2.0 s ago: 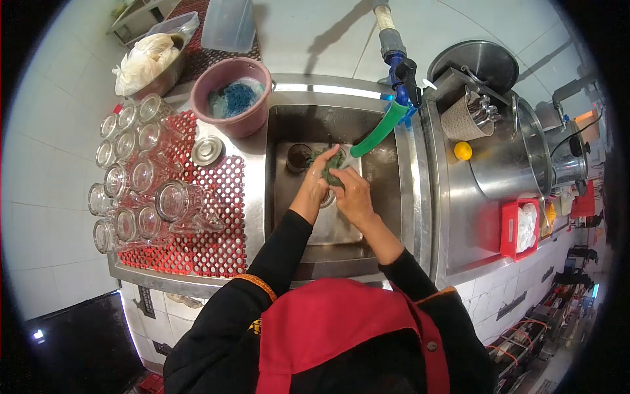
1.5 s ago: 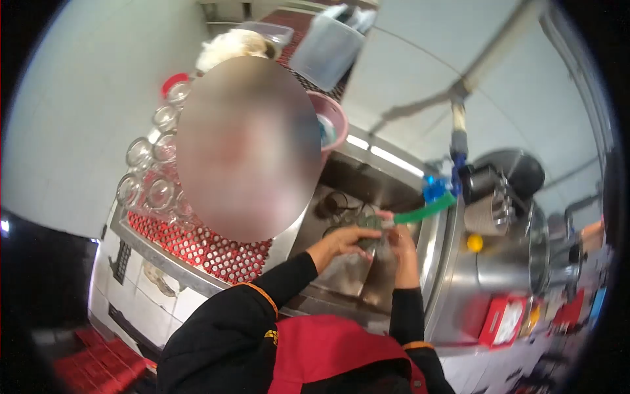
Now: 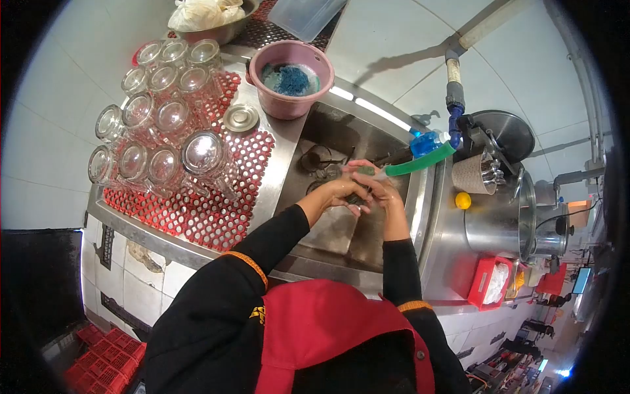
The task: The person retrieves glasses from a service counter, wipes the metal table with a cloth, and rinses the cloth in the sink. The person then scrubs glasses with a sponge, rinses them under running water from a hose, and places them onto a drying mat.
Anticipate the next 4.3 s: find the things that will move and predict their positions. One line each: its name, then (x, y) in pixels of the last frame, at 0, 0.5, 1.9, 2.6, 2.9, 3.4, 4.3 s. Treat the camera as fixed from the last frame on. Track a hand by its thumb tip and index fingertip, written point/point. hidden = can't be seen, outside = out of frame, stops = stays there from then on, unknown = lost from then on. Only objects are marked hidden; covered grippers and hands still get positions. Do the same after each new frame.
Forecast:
dark green cloth: (358, 189) (368, 183) (315, 289) (218, 348) (186, 337) (164, 318) (184, 284)
checkered towel: hidden hidden (212, 236) (212, 236) (212, 236) (206, 240) (270, 266)
left hand: (370, 197)/(373, 193) (374, 196)/(365, 190) (303, 276)/(302, 268) (199, 304)/(205, 300) (169, 326)/(169, 321) (168, 316)/(169, 310) (168, 289)/(169, 283)
right hand: (356, 171)/(352, 166) (366, 154)/(362, 162) (332, 294)/(333, 289) outside (206, 343)/(206, 336) (235, 256)/(222, 241) (210, 288)/(212, 276)

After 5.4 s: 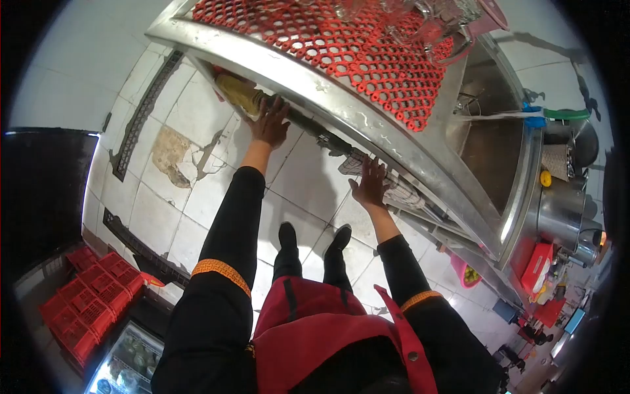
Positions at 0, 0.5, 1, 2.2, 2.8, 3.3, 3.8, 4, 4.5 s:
blue scrubbing sponge: hidden hidden (478, 7) (478, 7) outside (519, 18) (479, 93) (484, 112) (472, 135)
bunch of metal spoons: hidden (507, 106) (477, 104) (491, 112) (504, 91) (494, 49) (499, 116) (502, 114) (481, 129)
left hand: (286, 125)/(286, 106) (307, 192)/(301, 177) (467, 208)/(458, 215) (471, 100)/(476, 111) (497, 94)/(494, 107) (494, 52)/(492, 59) (503, 112)/(498, 119) (497, 119)/(495, 128) (477, 133)/(476, 137)
right hand: (352, 182)/(368, 157) (498, 162)/(491, 164) (485, 93)/(486, 93) (500, 118)/(499, 119) (480, 3)/outside (532, 10)/(524, 16) (494, 80)/(492, 90) (507, 103)/(498, 106) (486, 118)/(484, 132)

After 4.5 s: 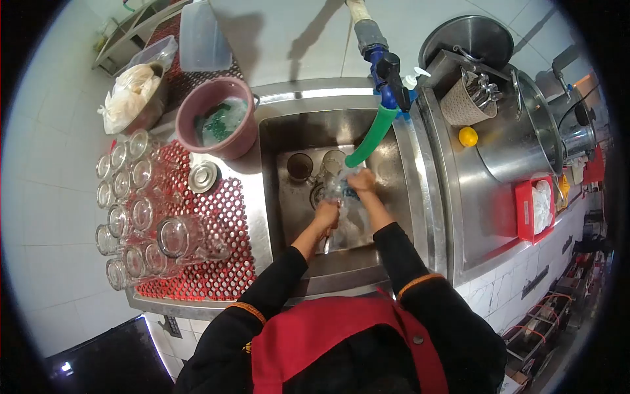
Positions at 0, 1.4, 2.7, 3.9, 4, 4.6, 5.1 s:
blue scrubbing sponge: (349, 188) (350, 208) (322, 242) (362, 199) (336, 208) (351, 204) (362, 201)
bunch of metal spoons: (330, 207) (324, 178) (310, 208) (302, 191) (309, 188) (306, 191) (325, 193)
clear glass mug: (334, 164) (327, 187) (335, 224) (329, 197) (339, 200) (354, 204) (348, 184)
left hand: (338, 202)/(340, 206) (324, 187)/(325, 195) (324, 209)/(321, 211) (310, 188)/(312, 198) (315, 190)/(320, 199) (324, 191)/(323, 204) (331, 193)/(331, 204)
right hand: (342, 170)/(356, 175) (341, 194)/(341, 194) (327, 245)/(318, 240) (361, 187)/(360, 187) (346, 195)/(353, 181) (362, 196)/(346, 203) (368, 180)/(360, 179)

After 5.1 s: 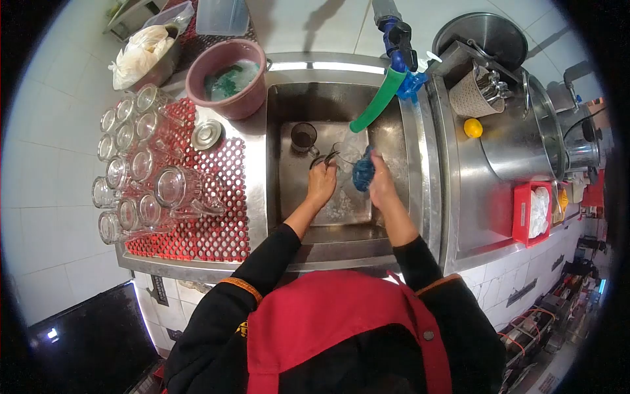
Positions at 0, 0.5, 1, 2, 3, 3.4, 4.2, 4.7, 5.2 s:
blue scrubbing sponge: (362, 173) (354, 176) (345, 178) (361, 190) (357, 169) (366, 165) (364, 166) (389, 179) (374, 202)
bunch of metal spoons: (327, 160) (327, 155) (329, 151) (335, 171) (338, 148) (349, 183) (328, 169) hidden hidden
clear glass mug: (349, 158) (348, 167) (341, 172) (353, 186) (353, 158) (358, 144) stops
clear glass mug: (303, 137) (303, 137) (303, 137) (303, 137) (303, 137) (303, 137) (304, 138) (330, 168) (348, 181)
left hand: (333, 161)/(331, 173) (334, 161)/(333, 170) (335, 160)/(332, 167) (350, 191)/(338, 183) (338, 158)/(338, 157) (361, 153)/(361, 158) (312, 140)/(314, 151) (321, 150)/(322, 149) (352, 177)/(344, 168)
right hand: (371, 152)/(362, 151) (354, 170)/(357, 162) (350, 173)/(354, 166) (358, 183)/(357, 182) (362, 161)/(362, 162) (365, 149)/(368, 150) (370, 161)/(367, 157) (407, 158)/(383, 162) (369, 189)/(371, 181)

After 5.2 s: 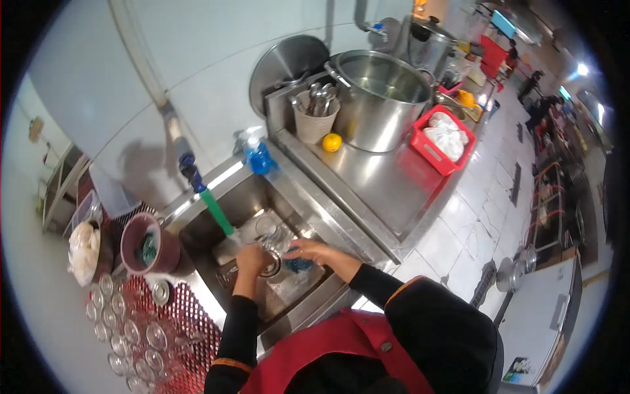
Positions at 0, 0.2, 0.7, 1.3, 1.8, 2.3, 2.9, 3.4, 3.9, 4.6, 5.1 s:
blue scrubbing sponge: (298, 261) (288, 255) hidden hidden (268, 260) (272, 246) (276, 250) (272, 252) (279, 253) (239, 266) (280, 288)
clear glass mug: (268, 262) (272, 258) (270, 272) (277, 272) (280, 270) (300, 268) (299, 273) (285, 278) (248, 265) (238, 270) (251, 269)
left hand: (267, 258)/(259, 256) (270, 263)/(260, 259) (265, 269)/(267, 266) (266, 268)/(267, 267) (257, 263)/(259, 265) (277, 261)/(276, 256) (296, 273)/(280, 263) (287, 282)/(260, 283) (258, 269)/(233, 255) (223, 269)/(216, 256) (219, 277)/(220, 260)
right hand: (284, 257)/(287, 249) (278, 243)/(286, 242) (259, 290)/(255, 287) (257, 291)/(253, 288) (269, 254)/(264, 258) (284, 225)/(278, 221) (299, 266)/(277, 245) (283, 259)/(271, 252) (262, 246)/(262, 255) (248, 276)/(241, 258) (261, 257)/(247, 268)

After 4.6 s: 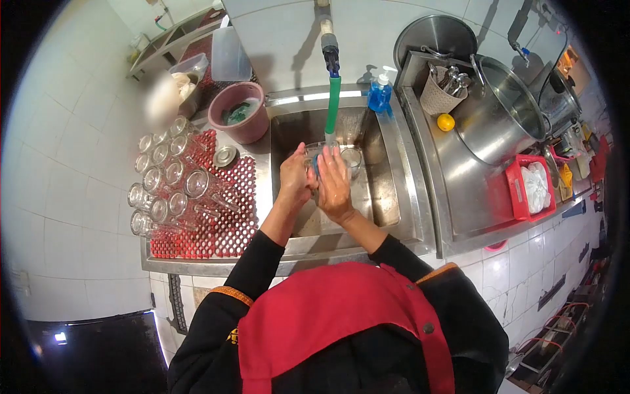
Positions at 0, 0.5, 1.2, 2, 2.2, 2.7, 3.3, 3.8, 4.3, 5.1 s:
blue scrubbing sponge: (317, 165) (334, 210) (298, 149) (243, 103) stops
clear glass mug: (317, 165) (328, 171) (306, 174) (332, 170) (325, 172) (333, 157) (341, 164) (337, 164) (331, 156) (329, 155)
left hand: (305, 156)/(305, 144) (298, 160)/(306, 149) (291, 164)/(294, 161) (318, 169)/(322, 167) (319, 158)/(323, 156) (318, 152)/(322, 149) (345, 157)/(337, 155) (333, 160)/(333, 152) (315, 145)/(310, 144) (341, 159)/(321, 124)
right hand: (327, 170)/(332, 151) (342, 168)/(324, 171) (276, 142)/(282, 139) (328, 136)/(326, 138) (320, 136)/(321, 140) (347, 150)/(348, 146) (337, 157)/(332, 160) (339, 156)/(335, 155) (345, 145)/(341, 137) (326, 133)/(326, 131)

